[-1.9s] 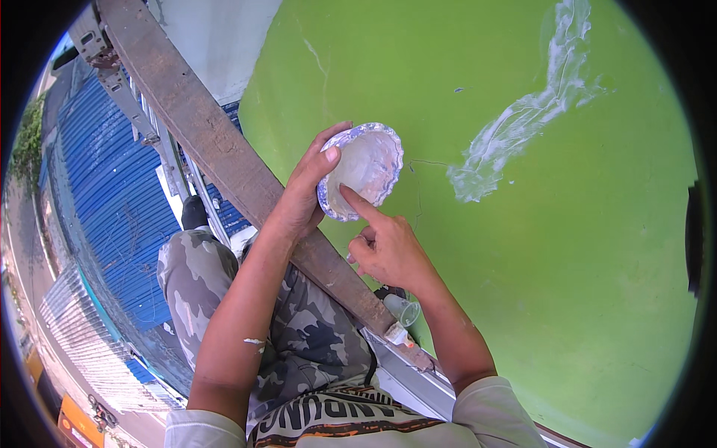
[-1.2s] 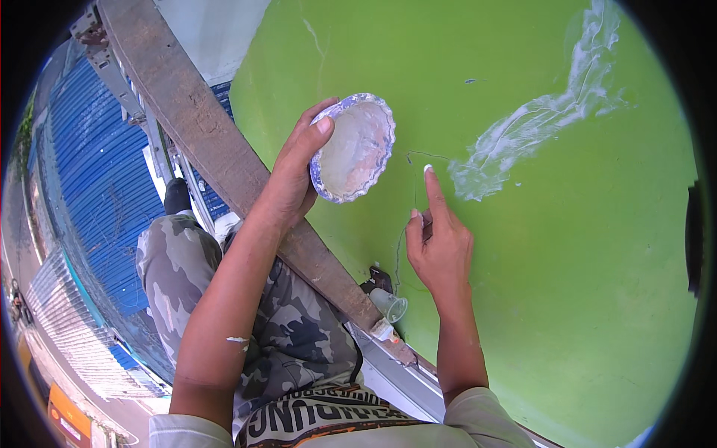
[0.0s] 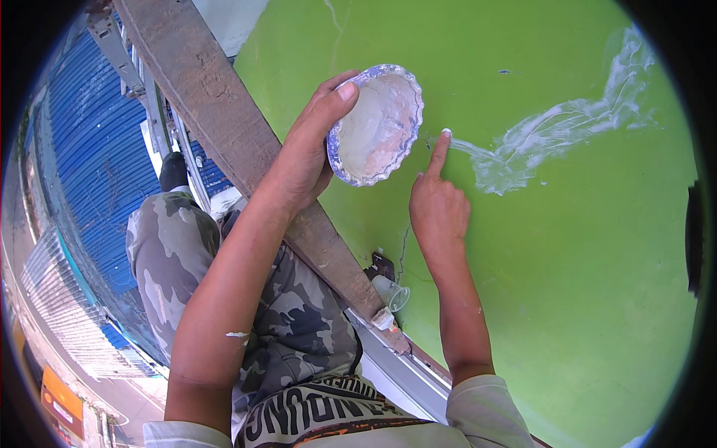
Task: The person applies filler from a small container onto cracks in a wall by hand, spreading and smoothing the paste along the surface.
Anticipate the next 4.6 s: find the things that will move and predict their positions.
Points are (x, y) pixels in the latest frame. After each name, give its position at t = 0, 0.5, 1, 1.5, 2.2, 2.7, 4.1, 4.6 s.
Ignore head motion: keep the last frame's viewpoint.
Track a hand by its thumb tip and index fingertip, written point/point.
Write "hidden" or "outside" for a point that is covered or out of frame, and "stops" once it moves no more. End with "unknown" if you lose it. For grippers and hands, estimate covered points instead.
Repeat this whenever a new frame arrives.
small blue-rimmed bowl of filler: (375, 125) (385, 124) (314, 79) outside (280, 52) (304, 125) (305, 132) (308, 113)
left hand: (350, 84)/(364, 86) (361, 86)/(367, 79) (264, 31)/(297, 42) outside (302, 17)/(302, 25) (334, 96)/(332, 101) (336, 103)/(338, 107) (335, 81)/(334, 83)
right hand: (425, 187)/(453, 139) (391, 207)/(409, 171) (334, 230)/(357, 197) (332, 243)/(358, 210) (335, 254)/(356, 225) (316, 250)/(351, 226) (361, 234)/(379, 231) (365, 236)/(386, 236)

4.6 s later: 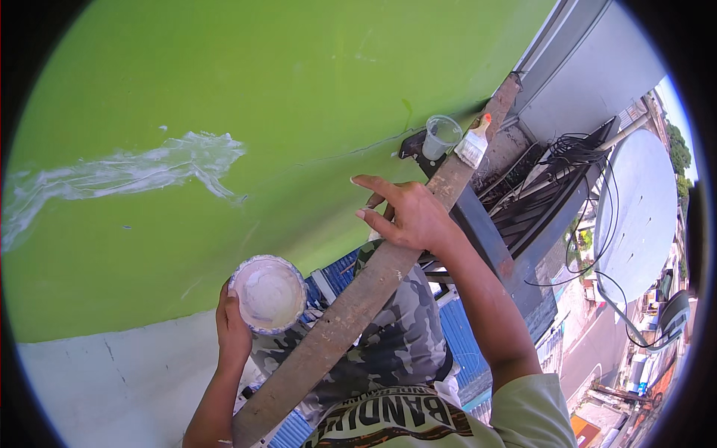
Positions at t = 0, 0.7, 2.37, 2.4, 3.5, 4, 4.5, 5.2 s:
small blue-rimmed bowl of filler: (267, 295) (281, 301) (281, 304) (281, 304) (259, 294) (261, 296) stops
left hand: (228, 294)/(234, 280) (241, 301)/(247, 281) (258, 298)/(258, 275) (259, 298)/(259, 275) (228, 289)/(227, 271) stops
right hand: (364, 216)/(361, 180) (371, 218)/(363, 185) (310, 345)/(297, 314) (308, 345)/(294, 314) (351, 228)/(359, 198) (387, 155)/(409, 131) (378, 166)/(397, 135) (370, 166)/(392, 136)

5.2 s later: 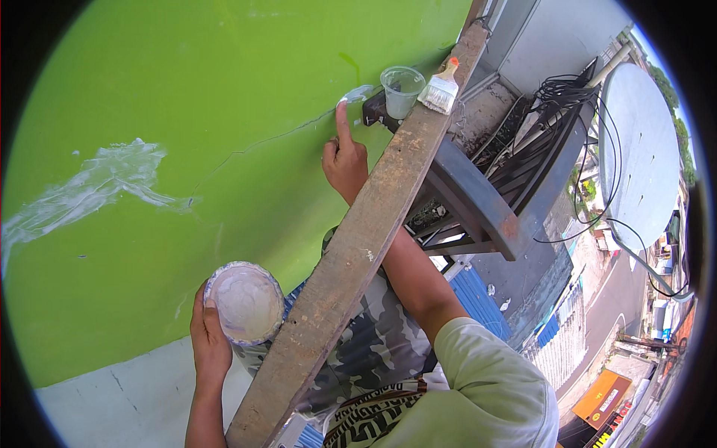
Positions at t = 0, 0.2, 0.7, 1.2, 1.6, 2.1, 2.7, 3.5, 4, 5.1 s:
right hand: (338, 140)/(354, 103) (342, 136)/(363, 102) (324, 154)/(336, 115) (353, 132)/(375, 96) (334, 151)/(342, 112) (326, 146)/(348, 105) (331, 159)/(338, 123) (349, 134)/(372, 98) (351, 136)/(368, 97) (345, 139)/(366, 104)

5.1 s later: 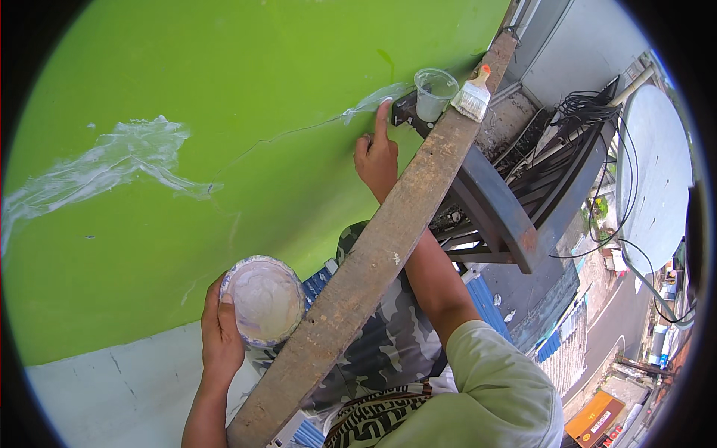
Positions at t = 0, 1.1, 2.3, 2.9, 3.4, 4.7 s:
right hand: (370, 138)/(393, 104) (358, 149)/(369, 109) (358, 143)/(381, 107) (337, 158)/(341, 121) (428, 231)/(437, 207) (262, 162)/(193, 161)

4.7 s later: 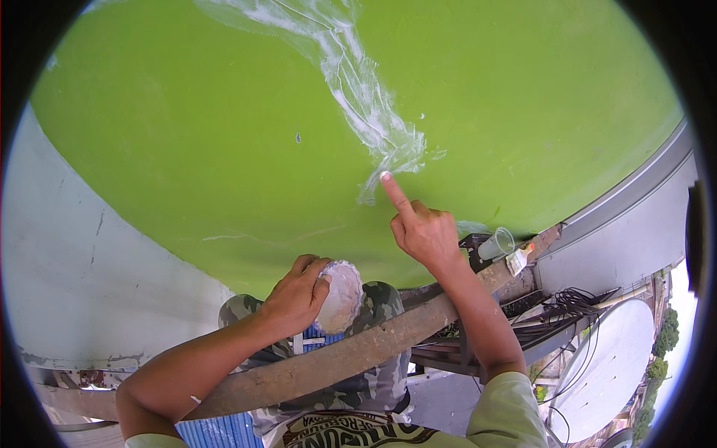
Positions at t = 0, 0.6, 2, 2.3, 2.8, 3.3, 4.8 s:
small blue-rimmed bowl of filler: hidden (337, 294) (341, 299) (338, 298) (335, 296) (332, 294) (314, 282)
right hand: (402, 211)/(383, 175) (420, 200)/(391, 159) (433, 195)/(374, 175) (432, 200)/(375, 180) (423, 206)/(380, 175) (415, 255)/(393, 227) (419, 290)/(425, 258)

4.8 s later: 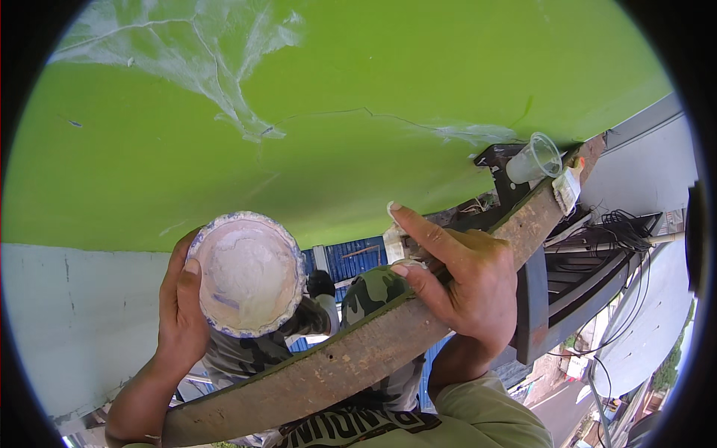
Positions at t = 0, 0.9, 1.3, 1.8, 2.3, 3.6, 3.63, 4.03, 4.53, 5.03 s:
small blue-rimmed bowl of filler: (245, 274) (227, 231) (202, 222) (200, 234) (233, 241) (258, 220) (258, 223) (284, 221) (227, 199) (242, 205)
left hand: (190, 254)/(211, 231) (154, 248)/(173, 220) (140, 262)/(146, 221) (156, 272)/(160, 235) (166, 243)/(178, 208) (208, 219)/(214, 199) (214, 219)/(222, 200) (247, 200)/(263, 193) (181, 197)/(194, 178) (199, 196)/(211, 176)
right hand: (408, 264)/(408, 204) (425, 248)/(457, 194) (420, 295)/(442, 220) (417, 247)/(450, 202) (441, 224)/(456, 179) (458, 192)/(464, 162) (462, 192)/(469, 162) (468, 180)/(472, 155) (286, 241)/(261, 194) (272, 257)/(260, 227)

